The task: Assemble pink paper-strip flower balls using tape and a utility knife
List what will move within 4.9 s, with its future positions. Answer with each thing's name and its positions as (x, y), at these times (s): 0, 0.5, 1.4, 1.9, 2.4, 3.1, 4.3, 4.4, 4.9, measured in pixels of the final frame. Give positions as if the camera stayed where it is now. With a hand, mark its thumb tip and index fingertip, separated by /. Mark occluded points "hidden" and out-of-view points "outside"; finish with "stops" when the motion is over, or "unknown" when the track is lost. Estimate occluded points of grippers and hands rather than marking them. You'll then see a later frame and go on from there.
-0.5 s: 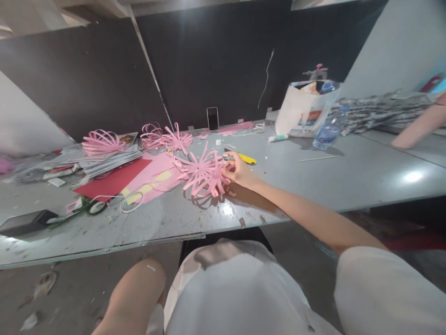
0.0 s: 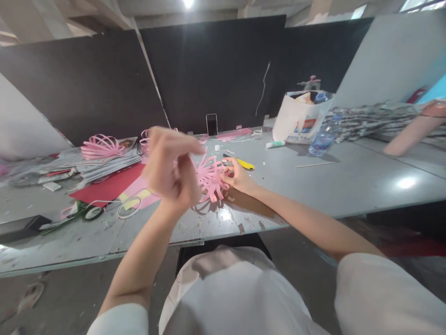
left hand: (191, 149)/(205, 154) (209, 166)/(212, 169) (220, 169)/(214, 177) unknown
right hand: (222, 177)/(223, 162) (220, 177)/(222, 162) (230, 160)/(232, 158) (229, 153)/(230, 158) (230, 155)/(230, 159) stops

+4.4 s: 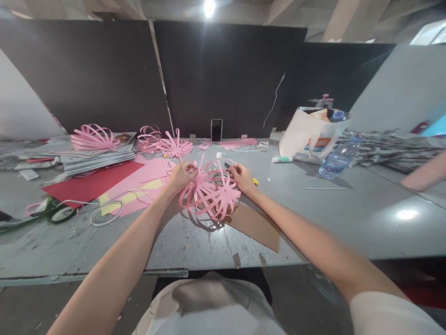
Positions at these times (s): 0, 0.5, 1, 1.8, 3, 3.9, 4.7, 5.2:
pink paper-strip flower ball: (210, 193) (209, 192) (211, 193) (212, 194) (208, 192) (204, 194) (201, 194) (199, 193)
left hand: (197, 171)/(196, 173) (192, 163)/(185, 155) (199, 178)/(198, 179) (205, 167)/(204, 170) (209, 169)/(210, 177) (215, 178)/(216, 183) (219, 181)/(217, 189) (216, 170)/(216, 170)
right hand: (230, 167)/(230, 172) (231, 168)/(230, 172) (230, 168)/(230, 173) (230, 169)/(229, 173) (232, 166)/(231, 170) (219, 172)/(219, 170) (218, 170)/(225, 163) (210, 178)/(214, 170)

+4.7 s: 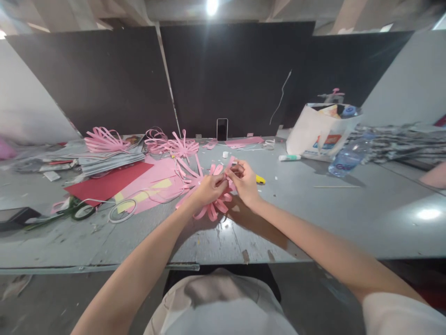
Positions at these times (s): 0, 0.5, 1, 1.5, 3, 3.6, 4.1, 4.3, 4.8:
left hand: (226, 180)/(224, 188) (223, 169)/(223, 169) (225, 171)/(224, 170) (222, 169)/(221, 169) (222, 169)/(221, 171) (224, 172)/(222, 173) (222, 171)/(219, 170) (222, 171)/(222, 170) (226, 173)/(226, 172)
right hand: (226, 170)/(232, 163) (219, 178)/(222, 170) (224, 174)/(223, 170) (222, 177)/(221, 170) (225, 178)/(219, 168) (227, 170)/(227, 170) (229, 167)/(230, 171) (226, 170)/(227, 173) (224, 171)/(227, 174)

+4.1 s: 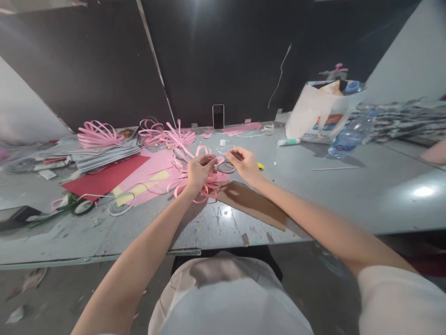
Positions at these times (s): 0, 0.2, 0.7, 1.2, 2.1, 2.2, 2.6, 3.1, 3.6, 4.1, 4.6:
left hand: (219, 159)/(217, 158) (219, 159)/(219, 158) (223, 160)/(223, 159) (223, 161)/(224, 161) (223, 161)/(224, 162) (223, 161)/(225, 163) (224, 161)/(224, 163) (223, 161)/(222, 166) (222, 158)/(222, 164) (221, 157)/(221, 161) (221, 160)/(222, 166)

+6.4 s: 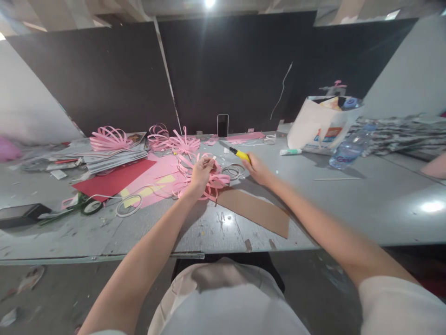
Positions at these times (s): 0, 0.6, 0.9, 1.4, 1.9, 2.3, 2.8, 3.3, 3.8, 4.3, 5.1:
yellow utility knife: (240, 154) (235, 164) stops
left hand: (215, 159)/(214, 163) (214, 161)/(214, 160) (217, 162)/(216, 163) (217, 161)/(214, 163) (217, 162)/(216, 163) (217, 163)/(217, 164) (217, 161)/(217, 164) (218, 166)/(218, 167) (221, 163)/(220, 167) (219, 162)/(217, 166) (222, 168)/(221, 171)
right hand: (242, 160)/(242, 160) (237, 169)/(235, 168) stops

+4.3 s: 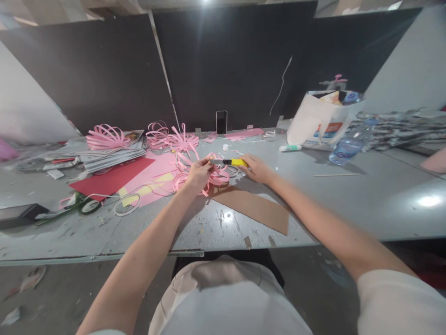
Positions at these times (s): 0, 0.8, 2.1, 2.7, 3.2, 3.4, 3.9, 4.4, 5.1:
yellow utility knife: (236, 162) (234, 164) (236, 165) (235, 165) (234, 163) (234, 163) (238, 162) (241, 162) (250, 159)
left hand: (217, 160)/(216, 164) (220, 165)/(219, 169) (220, 168)/(218, 167) (222, 167)/(219, 168) (221, 169)/(220, 170) (221, 169)/(220, 169) (219, 165)/(216, 169) (218, 164)/(216, 170) (224, 161)/(222, 165)
right hand: (239, 167)/(237, 165) (237, 168)/(235, 166) (240, 170)/(238, 166) (238, 169)/(237, 166) (238, 168)/(237, 167) (239, 168)/(237, 167) (242, 167)/(240, 165) (245, 165)/(243, 165) (250, 157)/(253, 159)

